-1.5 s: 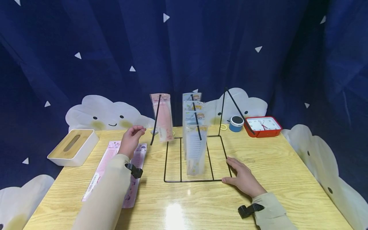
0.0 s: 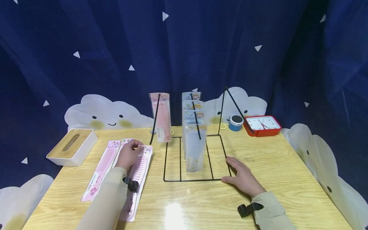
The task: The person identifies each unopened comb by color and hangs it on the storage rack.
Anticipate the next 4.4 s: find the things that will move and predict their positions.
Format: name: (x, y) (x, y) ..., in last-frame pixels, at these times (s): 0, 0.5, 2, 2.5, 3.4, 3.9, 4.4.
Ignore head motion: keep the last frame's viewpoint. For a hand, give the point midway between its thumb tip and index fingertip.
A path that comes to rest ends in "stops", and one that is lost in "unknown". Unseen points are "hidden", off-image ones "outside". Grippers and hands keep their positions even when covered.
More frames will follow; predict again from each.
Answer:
packaged pink wide-tooth comb: (137, 179) (137, 176) (149, 166) (150, 168) (153, 170) (157, 160) (161, 145)
left hand: (144, 146) (141, 139) (144, 135) (145, 139) (149, 140) (151, 130) (154, 118)

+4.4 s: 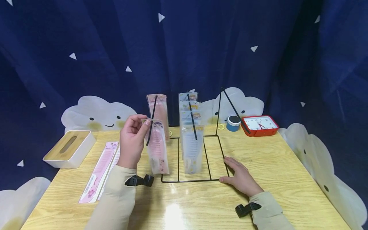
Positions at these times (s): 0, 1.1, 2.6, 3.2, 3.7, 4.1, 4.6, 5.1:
packaged pink wide-tooth comb: (158, 146) (159, 134) (160, 127) stops
packaged pink wide-tooth comb: (112, 168) hidden hidden (126, 147) (129, 174) (132, 180) (133, 184) (143, 183)
left hand: (150, 119) (153, 104) (138, 130) (132, 146) (136, 153) (139, 158) (142, 152) (146, 150)

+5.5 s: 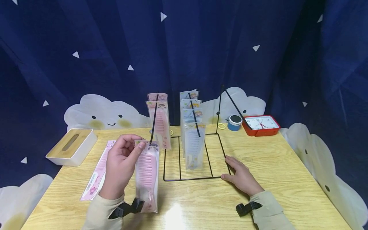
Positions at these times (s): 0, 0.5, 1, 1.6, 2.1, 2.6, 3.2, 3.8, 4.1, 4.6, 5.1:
packaged pink wide-tooth comb: (148, 174) (149, 174) (151, 172) (154, 158) (158, 144) (159, 139) (161, 135) stops
pink comb in floral package: (101, 169) (101, 169) (101, 169) (101, 169) (101, 169) (101, 169) (101, 169) (101, 169) (101, 169) (119, 159) (118, 175)
left hand: (145, 142) (145, 143) (148, 140) (150, 129) (153, 118) (153, 113) (139, 124) (121, 137) (119, 143) (122, 151) (124, 155)

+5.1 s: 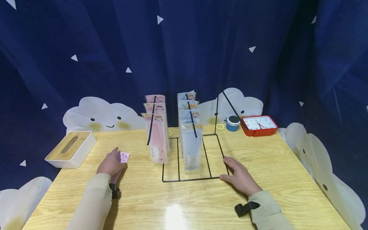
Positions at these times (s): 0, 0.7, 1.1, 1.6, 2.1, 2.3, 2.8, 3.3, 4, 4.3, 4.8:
pink comb in floral package: (116, 176) (121, 183) (127, 183) (138, 180) (147, 177) (149, 174) (149, 173) (155, 170) (157, 160) (163, 155) (157, 150)
left hand: (123, 156) (129, 163) (134, 157) (142, 152) (149, 146) (149, 146) (148, 146) (149, 145) (150, 136) (152, 134) (153, 131)

